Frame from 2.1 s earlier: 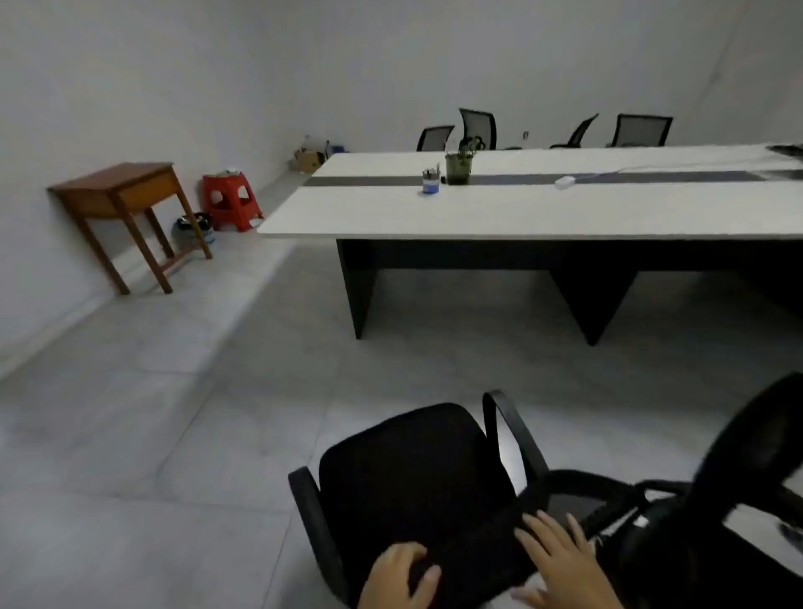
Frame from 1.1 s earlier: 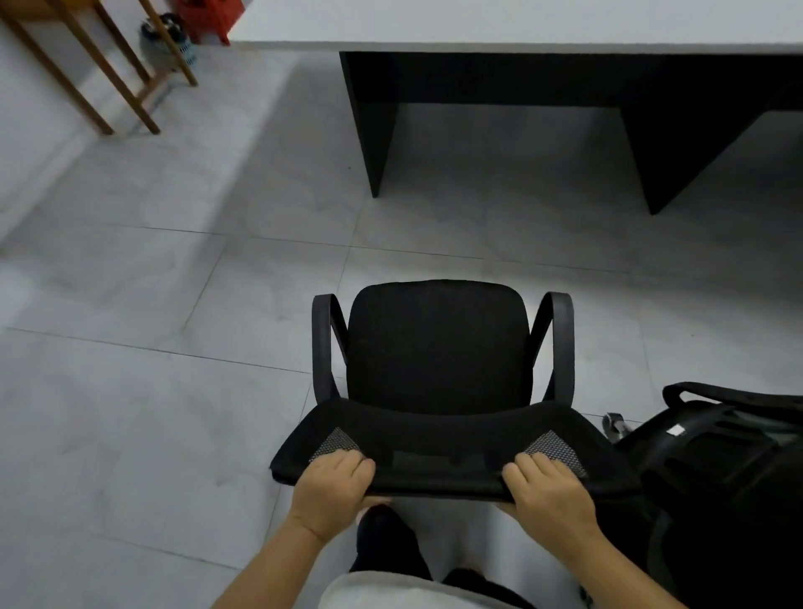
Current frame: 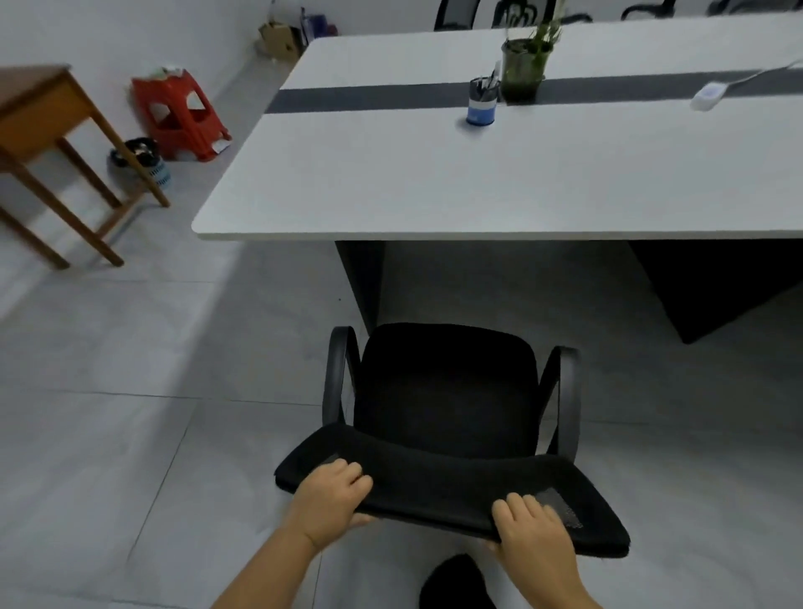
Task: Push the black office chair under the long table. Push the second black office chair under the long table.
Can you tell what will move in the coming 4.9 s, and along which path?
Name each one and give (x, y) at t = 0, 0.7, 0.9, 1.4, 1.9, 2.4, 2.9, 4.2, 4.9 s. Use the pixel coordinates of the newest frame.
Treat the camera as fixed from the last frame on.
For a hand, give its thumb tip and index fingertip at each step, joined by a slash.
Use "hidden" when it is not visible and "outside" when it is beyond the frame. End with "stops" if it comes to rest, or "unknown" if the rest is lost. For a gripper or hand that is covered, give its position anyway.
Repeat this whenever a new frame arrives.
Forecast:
black mesh office chair: (448, 433) (455, 344) (456, 331) (452, 314) (456, 305) (447, 302) (497, 316) stops
left hand: (370, 549)/(361, 507) (380, 369)/(371, 338) (388, 348)/(378, 319) (412, 285)/(392, 287) (427, 251)/(407, 247) (453, 243)/(447, 255) (513, 385)/(534, 380) unknown
right hand: (481, 554)/(499, 533) (458, 340)/(482, 357) (461, 307)/(488, 327) (471, 264)/(492, 272) (480, 242)/(501, 246) (478, 273)/(498, 260) (539, 463)/(559, 479) unknown

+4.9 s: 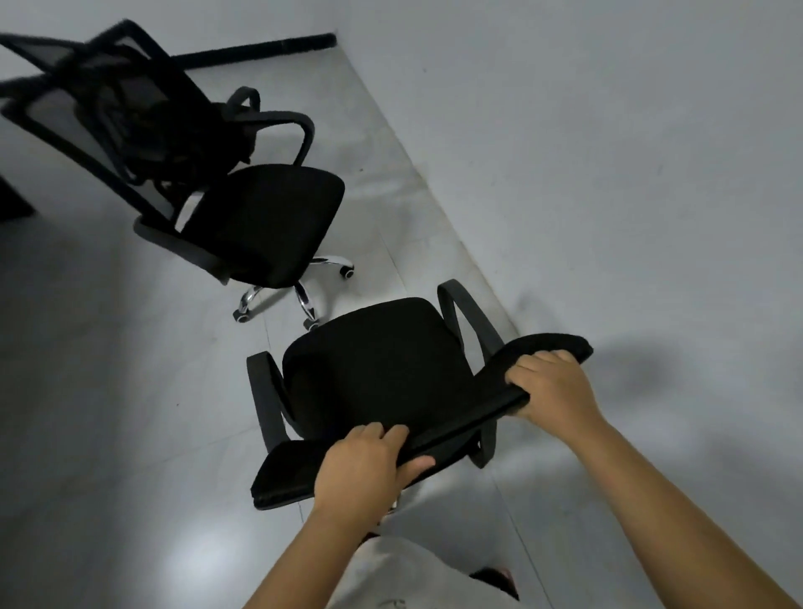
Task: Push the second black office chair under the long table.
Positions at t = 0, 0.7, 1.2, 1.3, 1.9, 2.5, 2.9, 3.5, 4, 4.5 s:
black mesh office chair with white sticker: (389, 402) (474, 328) (476, 291) (473, 282) (357, 317) (115, 412) outside outside outside outside
left hand: (438, 449)/(407, 419) (496, 365)/(463, 393) (516, 322)/(492, 350) (504, 298)/(482, 342) (363, 363)/(364, 420) (109, 455)/(129, 511) outside outside outside outside
right hand: (499, 404)/(514, 386) (511, 310)/(529, 302) (494, 256)/(491, 250) (478, 247)/(473, 243) (344, 291)/(346, 277) (140, 343)/(178, 325) (10, 339)/(42, 315) outside outside outside

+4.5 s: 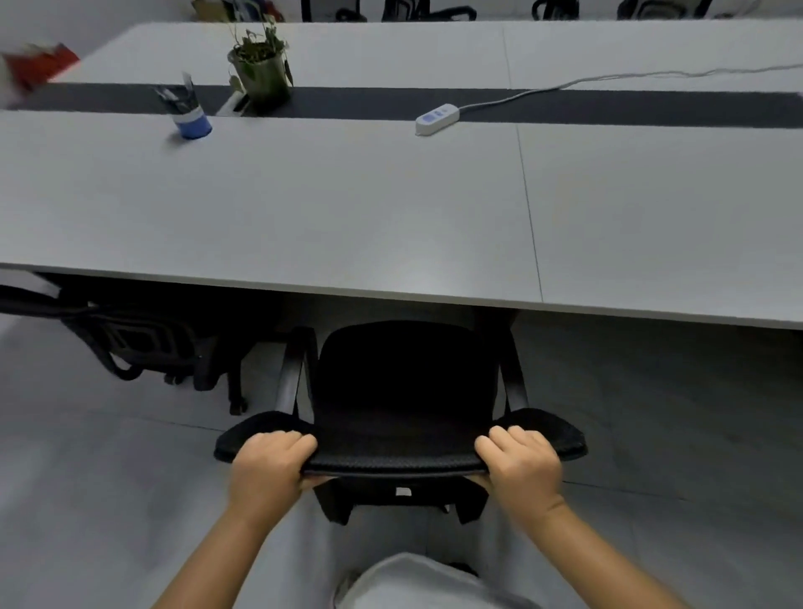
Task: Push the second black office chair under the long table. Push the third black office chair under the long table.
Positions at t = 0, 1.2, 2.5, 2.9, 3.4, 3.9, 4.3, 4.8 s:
black mesh office chair with white sticker: (404, 421) (396, 370) (475, 394) stops
left hand: (340, 450)/(305, 448) (332, 317)/(306, 318) (487, 460)/(506, 455) outside outside outside outside outside
right hand: (481, 450)/(488, 454) (421, 319)/(458, 335) (569, 555)/(578, 541) outside outside outside outside outside

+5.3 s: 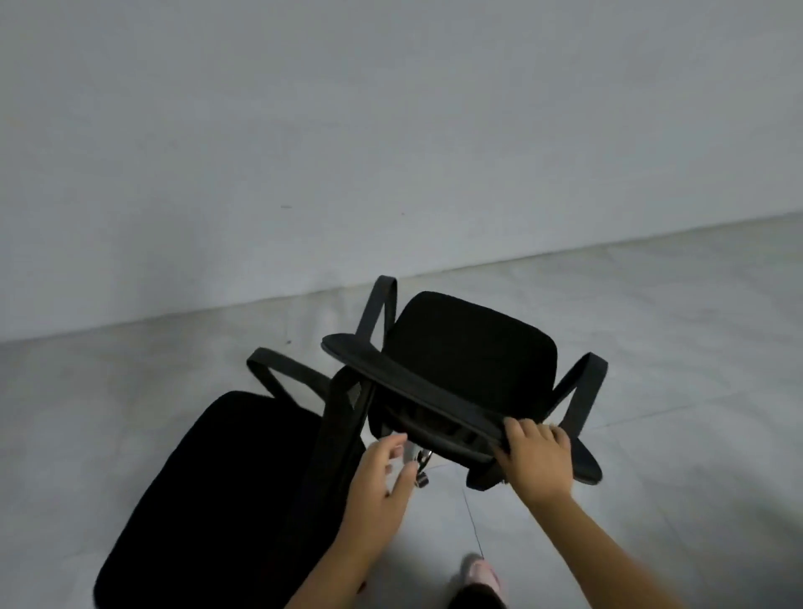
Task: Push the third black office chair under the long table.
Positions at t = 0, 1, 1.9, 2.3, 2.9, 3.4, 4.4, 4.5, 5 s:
black mesh office chair with chrome base: (458, 383) (445, 341) (418, 291) (417, 275) (481, 292) (543, 315) (656, 382) (672, 396) (753, 509)
left hand: (410, 456)/(410, 432) (498, 340)/(480, 350) (467, 256)/(451, 271) (486, 224)/(466, 237) (595, 225)/(595, 246) (631, 221)/(645, 240) (700, 278)/(714, 298) (718, 285)/(729, 310) (788, 382)/(799, 402)
right hand: (486, 460)/(501, 432) (552, 358)/(559, 334) (505, 259)/(510, 237) (518, 228)/(511, 211) (570, 203)/(565, 205) (576, 206)/(570, 208) (639, 272)/(600, 285) (648, 290)/(610, 297) (683, 398)/(651, 404)

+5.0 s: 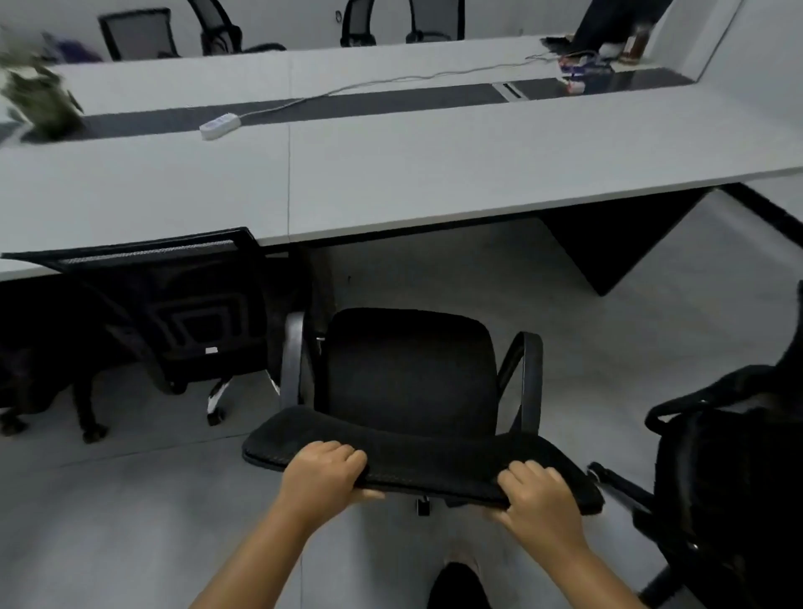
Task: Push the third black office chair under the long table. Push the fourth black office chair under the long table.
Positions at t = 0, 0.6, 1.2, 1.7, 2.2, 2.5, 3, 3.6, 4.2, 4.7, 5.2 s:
black mesh office chair with chrome base: (412, 412) (386, 360) (369, 354) (381, 295) (421, 237) (438, 220) (448, 209) (427, 339) stops
black mesh office chair: (740, 490) (740, 490) (740, 490) (740, 490) (740, 490) (740, 490) (740, 490) (740, 490) (740, 490) (764, 508) (781, 545)
left hand: (393, 473)/(349, 477) (355, 417)/(328, 418) (327, 394)/(306, 382) (352, 312)/(331, 324) (412, 256)/(388, 264) (429, 233)/(404, 247) (443, 212)/(422, 224) (539, 236)/(538, 241) (716, 330)/(724, 326) outside outside
right hand: (480, 491)/(507, 494) (436, 448)/(462, 450) (390, 420)/(428, 441) (409, 336)/(443, 363) (460, 248)/(487, 261) (471, 216)/(494, 227) (478, 204)/(500, 217) (587, 274)/(603, 290) (799, 393)/outside outside outside

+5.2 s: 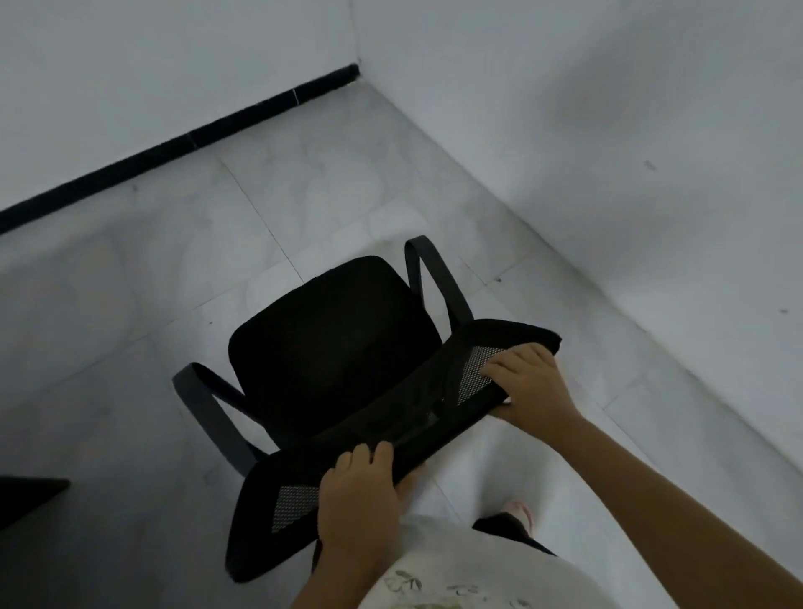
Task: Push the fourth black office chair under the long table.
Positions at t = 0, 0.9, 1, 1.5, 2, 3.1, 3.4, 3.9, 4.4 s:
black mesh office chair: (358, 383) (401, 339) (407, 336) (423, 305) (427, 308) (274, 455) (198, 488) (67, 542) outside
left hand: (415, 483)/(383, 472) (539, 292)/(518, 338) (552, 285)/(535, 321) (571, 265)/(557, 282) (576, 208)/(575, 255) (346, 443)/(350, 479) (223, 522)/(234, 561) outside outside
right hand: (475, 404)/(485, 375) (535, 275)/(535, 244) (543, 254)/(538, 224) (554, 193)/(544, 183) (515, 154)/(493, 160) (315, 328)/(308, 302) (213, 379)/(214, 351) (15, 443)/(29, 407) outside

